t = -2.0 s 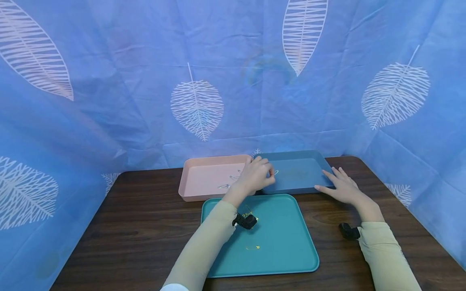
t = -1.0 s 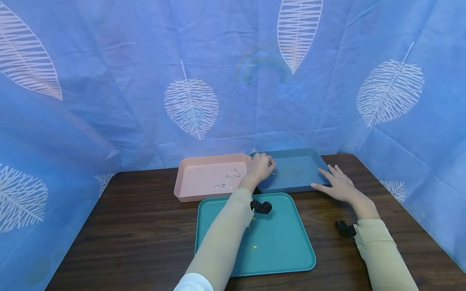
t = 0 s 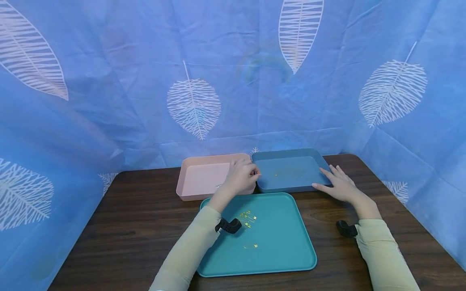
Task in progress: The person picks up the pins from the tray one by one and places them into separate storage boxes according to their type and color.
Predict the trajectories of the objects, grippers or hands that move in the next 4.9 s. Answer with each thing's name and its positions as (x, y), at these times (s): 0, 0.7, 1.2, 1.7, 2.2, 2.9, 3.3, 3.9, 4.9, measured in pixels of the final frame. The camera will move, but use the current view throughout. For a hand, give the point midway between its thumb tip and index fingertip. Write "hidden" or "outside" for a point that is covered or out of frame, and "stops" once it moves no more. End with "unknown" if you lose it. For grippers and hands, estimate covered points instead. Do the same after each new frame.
gold safety pin: (242, 215) (242, 215) (242, 215) (242, 216) (248, 213) (265, 198) (271, 185) (274, 171) (274, 176)
left hand: (265, 175) (252, 199) (248, 215) (247, 219) (250, 214) (267, 198) (273, 185) (276, 173) (277, 174)

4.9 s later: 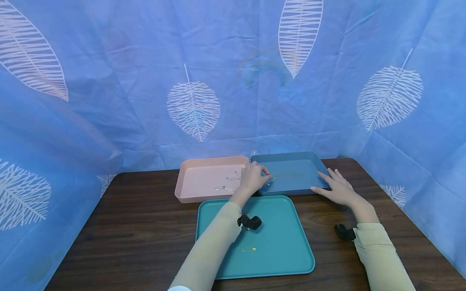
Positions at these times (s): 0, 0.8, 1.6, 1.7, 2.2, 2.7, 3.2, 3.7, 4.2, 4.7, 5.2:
gold safety pin: hidden hidden (246, 214) (246, 214) (246, 214) (246, 212) (247, 210) (255, 197) (265, 185) (270, 174) (272, 170)
left hand: (276, 177) (268, 180) (257, 199) (256, 201) (251, 207) (248, 209) (246, 209) (254, 199) (266, 184) (271, 177) (275, 173)

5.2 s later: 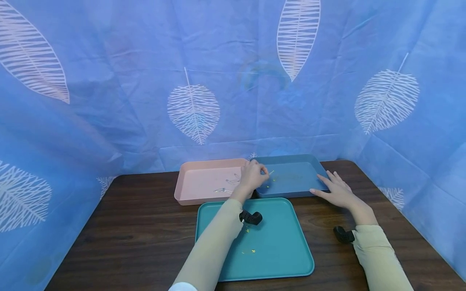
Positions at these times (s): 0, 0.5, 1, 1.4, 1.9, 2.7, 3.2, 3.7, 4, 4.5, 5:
left hand: (274, 175) (273, 174) (272, 175) (270, 177) (266, 182) (255, 200) (248, 209) (244, 220) (243, 222) (238, 222) (238, 222)

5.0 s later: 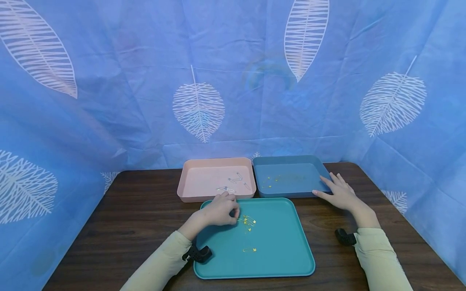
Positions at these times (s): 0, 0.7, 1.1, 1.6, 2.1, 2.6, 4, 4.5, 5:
gold safety pin: (242, 221) (248, 212) (258, 203) (268, 194) (278, 184) (282, 184) (278, 188) stops
left hand: (240, 220) (249, 211) (258, 204) (269, 194) (278, 184) (282, 184) (281, 184) (273, 191) (262, 203)

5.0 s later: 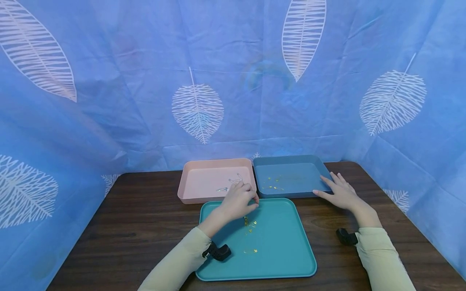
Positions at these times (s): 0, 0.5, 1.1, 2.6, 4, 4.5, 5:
gold safety pin: (248, 221) (248, 221) (249, 220) (260, 208) (284, 180) (285, 178) (278, 192)
left hand: (263, 204) (253, 217) (249, 220) (261, 208) (284, 182) stops

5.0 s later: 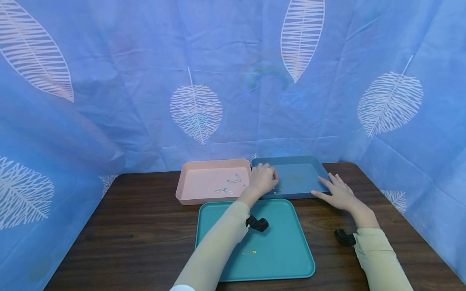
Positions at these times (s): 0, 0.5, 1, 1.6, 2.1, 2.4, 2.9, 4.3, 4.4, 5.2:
gold safety pin: (253, 221) (253, 221) (253, 221) (253, 221) (253, 221) (253, 220) (254, 217) (270, 199) (272, 197) (276, 186)
left hand: (283, 180) (278, 183) (268, 189) (259, 201) (257, 215) (255, 218) (254, 219) (269, 202) (270, 201) (276, 187)

